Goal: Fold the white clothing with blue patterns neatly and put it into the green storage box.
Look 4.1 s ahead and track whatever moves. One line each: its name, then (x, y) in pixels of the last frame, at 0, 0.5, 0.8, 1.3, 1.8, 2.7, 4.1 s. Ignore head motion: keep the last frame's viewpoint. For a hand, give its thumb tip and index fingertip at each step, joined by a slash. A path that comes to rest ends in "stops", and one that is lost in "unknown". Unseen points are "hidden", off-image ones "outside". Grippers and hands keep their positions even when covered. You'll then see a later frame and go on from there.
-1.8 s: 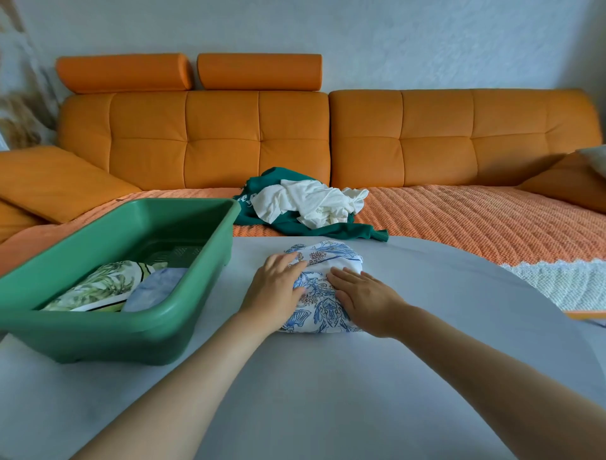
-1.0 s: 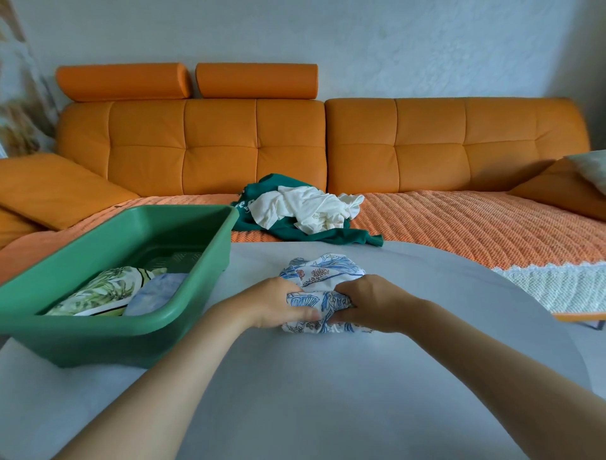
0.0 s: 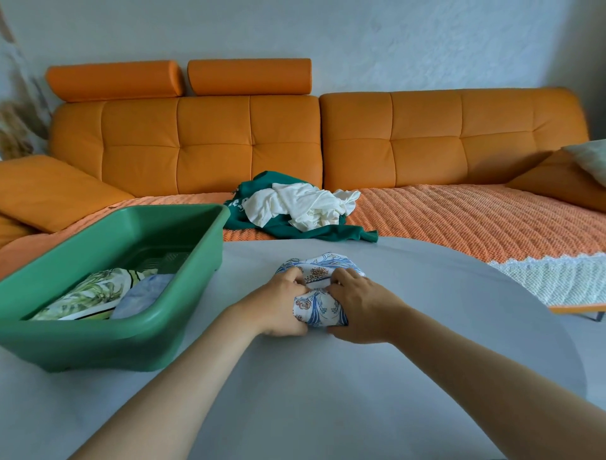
white garment with blue patterns: (320, 291) (321, 301) (322, 295) (316, 300) (323, 299) (283, 244) (160, 254)
left hand: (306, 330)/(310, 311) (304, 282)/(280, 289) (307, 274)/(320, 265) (292, 278)/(301, 272) (307, 322)/(311, 267) (248, 244)/(274, 220) (150, 265)/(159, 238)
right hand: (327, 329)/(327, 298) (336, 278)/(342, 278) (329, 270)/(320, 263) (328, 280)/(320, 269) (335, 323)/(326, 269) (314, 261)/(301, 234) (167, 274)/(169, 231)

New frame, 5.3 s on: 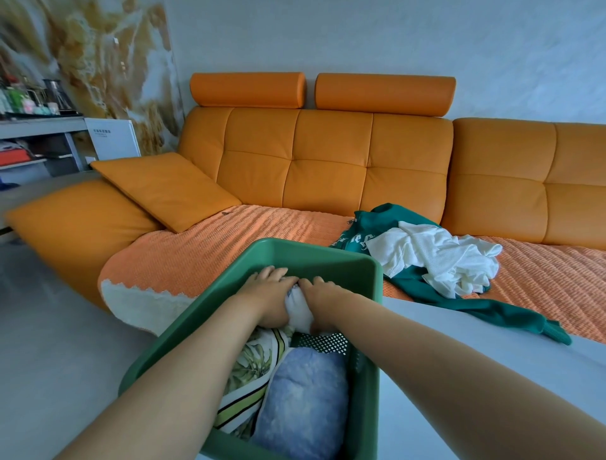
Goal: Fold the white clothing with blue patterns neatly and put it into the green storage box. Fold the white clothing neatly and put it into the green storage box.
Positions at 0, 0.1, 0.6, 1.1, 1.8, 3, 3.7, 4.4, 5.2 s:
white garment with blue patterns: (298, 307) (299, 305) (299, 302) (299, 302) (299, 302) (299, 302) (299, 302) (299, 302) (309, 314)
white long-sleeved shirt: (436, 256) (436, 256) (436, 256) (436, 256) (439, 253) (504, 418) outside (465, 442) (465, 442)
left hand: (285, 311)/(296, 272) (285, 312)/(293, 272) (307, 252)/(320, 239) (456, 254)/(460, 246) (431, 250)/(435, 252) (544, 392)/(535, 393) (525, 454)/(505, 425) (272, 286)/(259, 286) (278, 287)/(272, 293)
right hand: (314, 332)/(306, 283) (314, 330)/(309, 283) (343, 254)/(337, 235) (480, 281)/(469, 269) (458, 271)/(450, 262) (554, 423)/(527, 418) outside/(519, 421) (321, 282)/(318, 279) (302, 301)/(319, 288)

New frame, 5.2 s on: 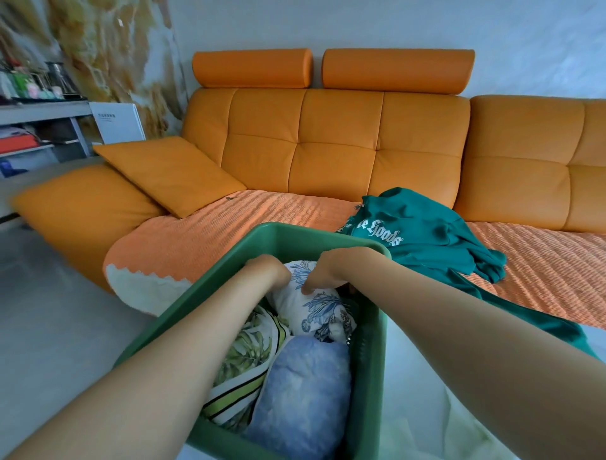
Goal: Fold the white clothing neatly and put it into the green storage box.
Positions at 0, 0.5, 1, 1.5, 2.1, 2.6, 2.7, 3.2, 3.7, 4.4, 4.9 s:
white garment with blue patterns: (311, 302) (313, 299) (329, 306) (331, 315) (337, 318) (343, 312) stops
white long-sleeved shirt: (459, 436) (459, 436) (459, 436) (459, 436) (459, 436) (459, 436) (459, 436) outside (489, 380) outside outside
left hand: (280, 274)/(273, 279) (319, 256)/(314, 273) (321, 276)/(326, 289) (339, 312)/(320, 296) (347, 317)/(339, 305) (336, 253)/(338, 248) (371, 250)/(373, 251) outside (550, 414)/(546, 400) outside (534, 402)/(544, 419)
right hand: (303, 289)/(322, 275) (320, 283)/(327, 272) (339, 277)/(327, 273) (326, 296)/(305, 284) (344, 289)/(337, 293) (373, 255)/(350, 246) (411, 255)/(382, 253) outside (582, 444)/(592, 369) outside outside

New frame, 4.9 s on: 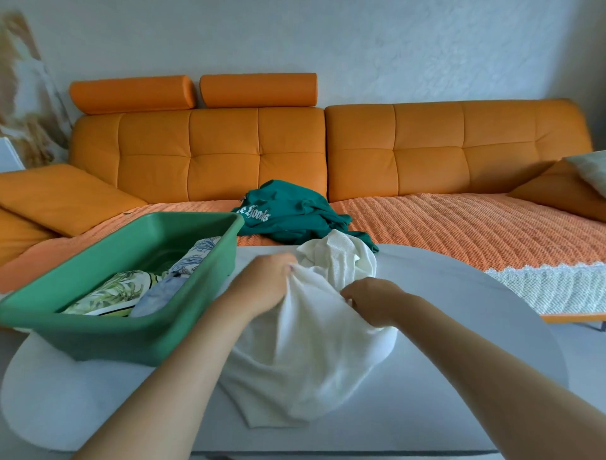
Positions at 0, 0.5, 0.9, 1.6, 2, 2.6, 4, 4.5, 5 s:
white long-sleeved shirt: (308, 332) (311, 327) (323, 340) (328, 330) (329, 333) (339, 337) (313, 341) (327, 326) (280, 297)
left hand: (284, 264)/(293, 273) (294, 279)/(297, 283) (315, 312)/(308, 297) (319, 260)/(322, 259) (292, 331)/(290, 351) (315, 277)/(320, 275) (310, 254)/(311, 265) (339, 283)/(338, 271) (286, 213)/(268, 198)
right hand: (350, 303)/(341, 304) (393, 233)/(374, 229) (351, 290)/(335, 266) (345, 292)/(330, 249) (345, 309)/(338, 312) (386, 235)/(391, 253) (359, 286)/(379, 266) (416, 225)/(407, 216) (354, 236)/(365, 197)

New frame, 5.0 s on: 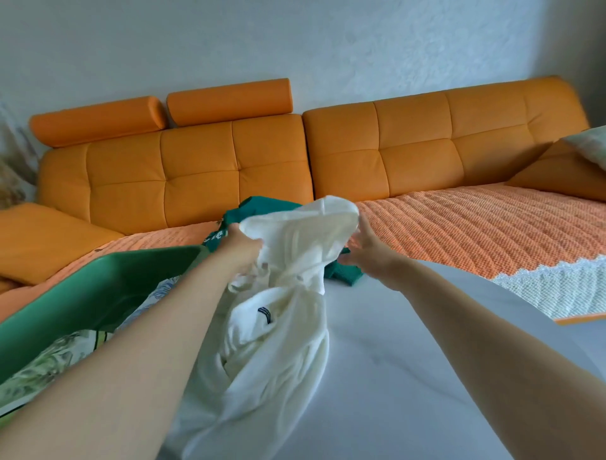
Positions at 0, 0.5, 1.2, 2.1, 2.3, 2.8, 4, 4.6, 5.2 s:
white long-sleeved shirt: (270, 327) (274, 352) (295, 343) (339, 347) (353, 345) (356, 350) (360, 348) (305, 348) (322, 380)
left hand: (255, 241)/(234, 226) (308, 336)/(297, 316) (214, 298)/(232, 281) (336, 328)/(332, 307) (339, 351)/(343, 332) (351, 366)/(336, 329) (355, 359)/(342, 333) (251, 313)/(260, 321) (297, 378)/(311, 383)
right hand: (337, 261)/(345, 212) (326, 320)/(335, 322) (380, 275)/(386, 269) (390, 260)/(393, 226) (435, 294)/(417, 253) (369, 313)/(366, 308) (465, 317)/(462, 305) (330, 368)/(324, 327) (377, 339)/(377, 330)

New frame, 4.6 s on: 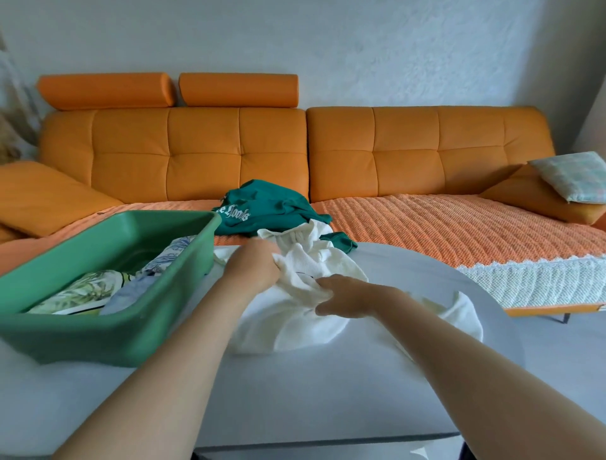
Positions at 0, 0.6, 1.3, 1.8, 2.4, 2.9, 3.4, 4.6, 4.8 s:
white long-sleeved shirt: (301, 294) (312, 317) (320, 312) (325, 311) (306, 308) (306, 307) (297, 310) (295, 295) (291, 289)
left hand: (262, 262)/(270, 267) (296, 309)/(305, 314) (291, 307)/(290, 294) (273, 275)/(284, 261) (246, 255)/(250, 248) (244, 264)/(247, 257) (254, 283)/(258, 261) (261, 294)/(275, 296) (271, 334)/(277, 316)
right hand: (319, 311)/(315, 284) (358, 293)/(358, 289) (360, 306)/(358, 293) (291, 277)/(295, 258) (324, 243)/(324, 248) (317, 268)/(304, 265) (326, 271)/(324, 270) (311, 278)/(306, 275) (277, 318)/(298, 307)

